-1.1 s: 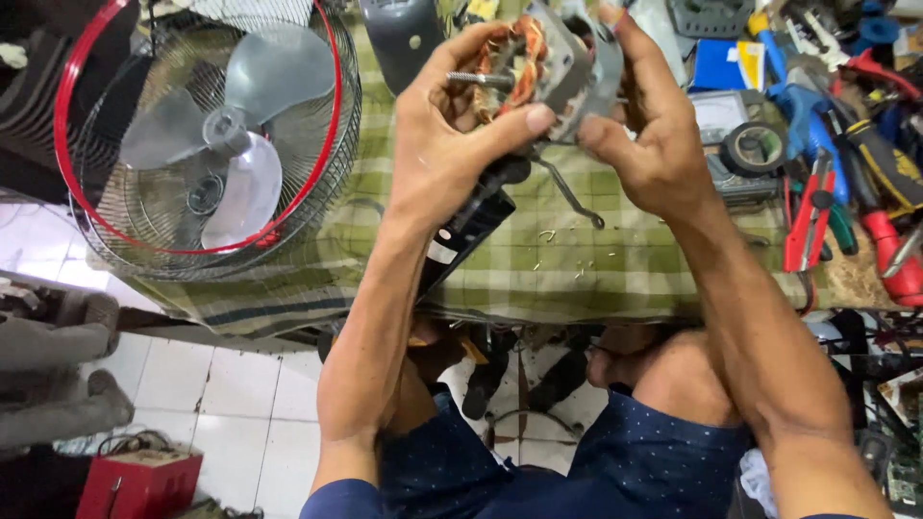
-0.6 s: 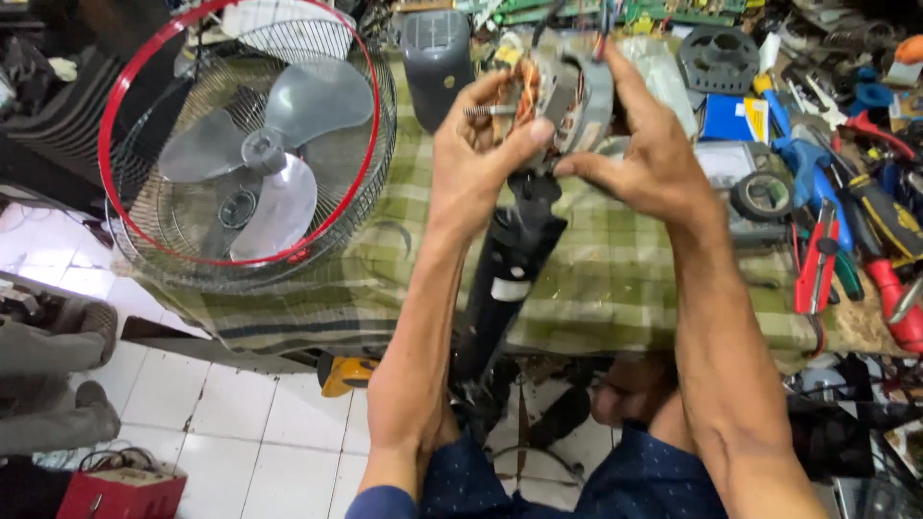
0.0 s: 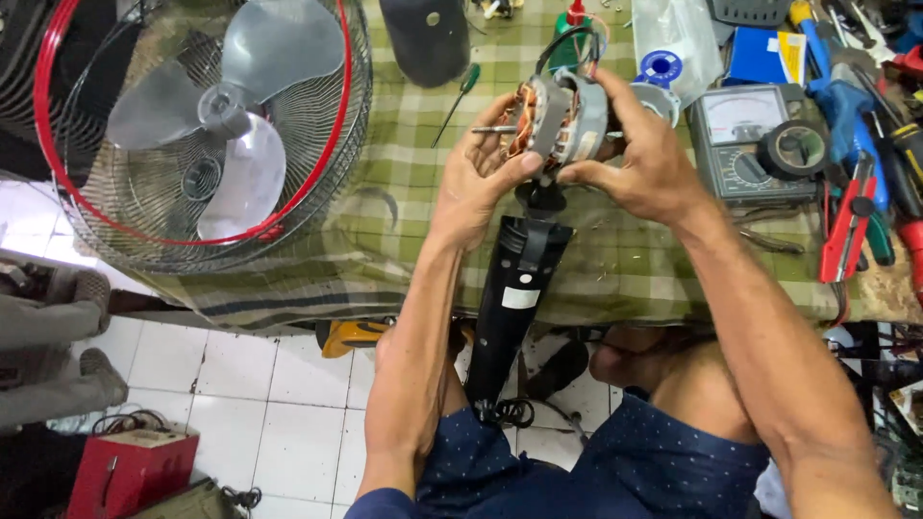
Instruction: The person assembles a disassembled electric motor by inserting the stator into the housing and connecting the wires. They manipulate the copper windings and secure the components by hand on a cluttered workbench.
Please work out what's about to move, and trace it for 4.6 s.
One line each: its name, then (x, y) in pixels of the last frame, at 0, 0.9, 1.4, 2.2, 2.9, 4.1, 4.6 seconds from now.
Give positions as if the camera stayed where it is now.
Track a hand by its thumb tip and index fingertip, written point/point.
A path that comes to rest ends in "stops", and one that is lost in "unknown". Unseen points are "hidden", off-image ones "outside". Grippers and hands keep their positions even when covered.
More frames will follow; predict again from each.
electric fan motor with copper windings: (557, 121) (556, 127) (558, 126) (545, 151) (561, 206) (565, 224) (565, 230)
left hand: (536, 160)/(513, 97) (546, 150)/(517, 103) (542, 152)/(514, 104) (553, 165)/(524, 113) (588, 260)/(538, 162) (590, 275)/(549, 186) (590, 272)/(543, 183)
right hand: (557, 180)/(594, 68) (555, 189)/(588, 74) (549, 193)/(592, 67) (547, 206)/(573, 101) (611, 168)/(582, 141) (619, 200)/(610, 192) (616, 212)/(625, 210)

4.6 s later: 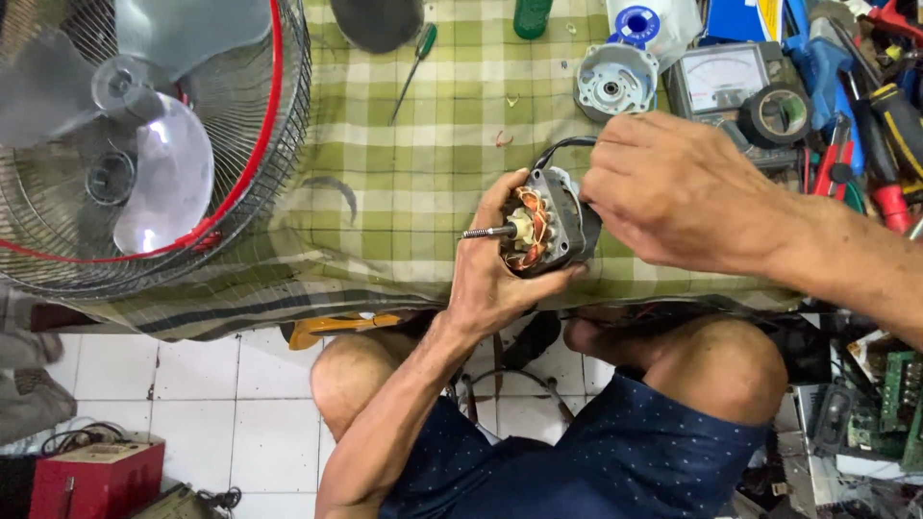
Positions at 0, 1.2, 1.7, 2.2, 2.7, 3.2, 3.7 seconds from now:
electric fan motor with copper windings: (548, 223) (541, 223) (547, 214) (565, 191) (559, 151) (553, 87) (531, 107)
black fan stand column: hidden hidden hidden (511, 361) (514, 365) (407, 313) (399, 237)
left hand: (578, 271)/(521, 171) (570, 271)/(512, 173) (568, 251)/(510, 180) (561, 283)/(440, 166) (541, 299)/(482, 176) (515, 223)/(494, 115) (475, 190)/(478, 112)
right hand: (602, 200)/(613, 199) (608, 178)/(613, 194) (556, 248)/(579, 189) (639, 162)/(603, 121) (624, 102)/(558, 88) (592, 83)/(543, 81) (563, 107)/(537, 76)

